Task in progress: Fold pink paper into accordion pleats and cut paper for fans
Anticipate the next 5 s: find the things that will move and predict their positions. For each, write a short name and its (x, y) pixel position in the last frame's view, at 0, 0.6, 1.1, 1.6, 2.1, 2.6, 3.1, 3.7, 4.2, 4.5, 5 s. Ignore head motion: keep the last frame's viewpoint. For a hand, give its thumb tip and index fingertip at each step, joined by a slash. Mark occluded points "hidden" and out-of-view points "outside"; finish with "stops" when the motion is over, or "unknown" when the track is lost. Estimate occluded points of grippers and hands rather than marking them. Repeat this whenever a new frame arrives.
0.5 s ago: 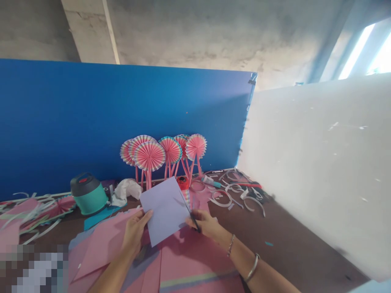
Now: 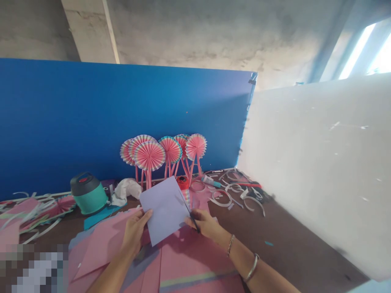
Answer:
lavender paper sheet: (164, 210) (164, 210) (163, 210) (163, 210) (169, 216) (172, 219) stops
left hand: (155, 210)/(156, 209) (155, 211)/(155, 211) (155, 210)/(155, 210) (154, 209)/(153, 213) (158, 213)/(159, 212) (161, 215)/(162, 214) stops
right hand: (183, 223)/(187, 224) (182, 222)/(188, 224) (181, 222)/(190, 225) (183, 220)/(189, 225) (186, 217)/(188, 220) (185, 216)/(188, 215) stops

